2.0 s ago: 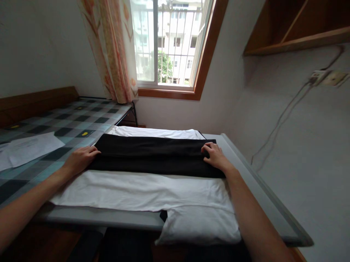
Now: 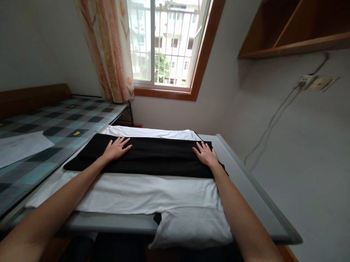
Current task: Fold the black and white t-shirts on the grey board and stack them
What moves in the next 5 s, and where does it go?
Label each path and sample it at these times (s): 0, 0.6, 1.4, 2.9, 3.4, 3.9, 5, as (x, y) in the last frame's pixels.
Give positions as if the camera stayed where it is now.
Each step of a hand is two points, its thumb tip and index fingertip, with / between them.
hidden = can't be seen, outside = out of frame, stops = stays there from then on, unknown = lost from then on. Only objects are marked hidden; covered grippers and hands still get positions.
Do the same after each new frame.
black t-shirt: (151, 156) (151, 156) (154, 157) (153, 155) (154, 155) (156, 156) (164, 156)
left hand: (132, 146)/(131, 139) (131, 150)/(132, 143) (124, 144)/(121, 138) (101, 141)/(96, 137) unknown
right hand: (193, 148)/(197, 143) (184, 154)/(186, 147) (194, 151)/(197, 145) stops

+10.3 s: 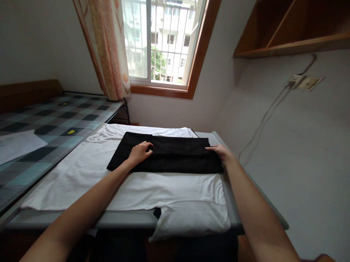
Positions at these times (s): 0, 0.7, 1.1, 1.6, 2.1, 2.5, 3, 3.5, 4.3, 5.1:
black t-shirt: (162, 154) (163, 153) (163, 153) (163, 153) (160, 153) (155, 153) stops
left hand: (151, 150)/(153, 148) (151, 150)/(153, 149) (151, 150)/(153, 149) (151, 150)/(153, 149) (151, 151)/(153, 149) (151, 151)/(154, 148) (155, 147)/(154, 148) (169, 137)/(164, 141) (173, 149)/(176, 144) (164, 153)/(164, 140)
right hand: (204, 149)/(207, 148) (206, 145)/(206, 151) (207, 146)/(208, 142) (204, 151)/(207, 143) (191, 138)/(192, 133) (162, 145)/(165, 145) (173, 145)/(175, 139) (179, 145)/(180, 139) (177, 148)/(178, 142) (171, 157)/(171, 146)

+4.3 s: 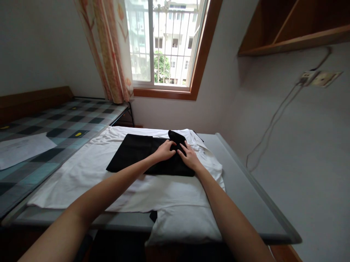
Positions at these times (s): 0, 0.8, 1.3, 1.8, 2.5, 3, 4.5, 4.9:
left hand: (173, 151)/(176, 146) (164, 155)/(164, 142) (164, 157)/(164, 144) (171, 157)/(170, 146) (152, 152)/(149, 144) (150, 152)/(151, 149) (158, 150)/(156, 151) (161, 149)/(157, 144)
right hand: (176, 150)/(178, 143) (170, 159)/(171, 148) stops

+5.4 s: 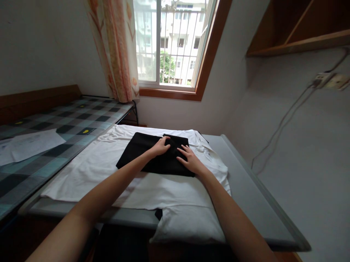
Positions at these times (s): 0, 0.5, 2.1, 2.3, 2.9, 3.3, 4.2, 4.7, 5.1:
black t-shirt: (159, 154) (159, 154) (158, 155) (158, 154) (159, 153) (167, 152) stops
left hand: (169, 145)/(170, 138) (167, 148)/(169, 136) (171, 146)/(169, 140) (147, 142)/(145, 139) (136, 144)/(132, 145) (140, 144)/(137, 141) unknown

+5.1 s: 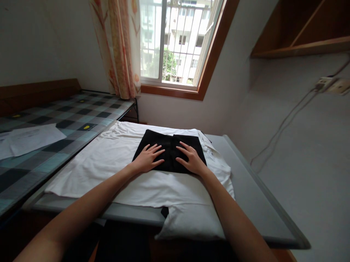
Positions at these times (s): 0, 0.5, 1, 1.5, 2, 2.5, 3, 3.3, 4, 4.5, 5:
black t-shirt: (170, 152) (171, 153) (171, 152) (171, 153) (172, 151) (158, 145) (152, 148) (152, 148) (152, 149) (152, 144) (168, 143)
right hand: (178, 157)/(177, 147) (200, 147)/(200, 155) (197, 148)/(198, 153) (197, 147)/(198, 150) (198, 142)/(197, 143) (167, 133)/(165, 133) (159, 165)/(158, 148) (156, 171)/(154, 150) (159, 162)/(156, 150) (175, 147)/(172, 143) (195, 140)/(194, 138)

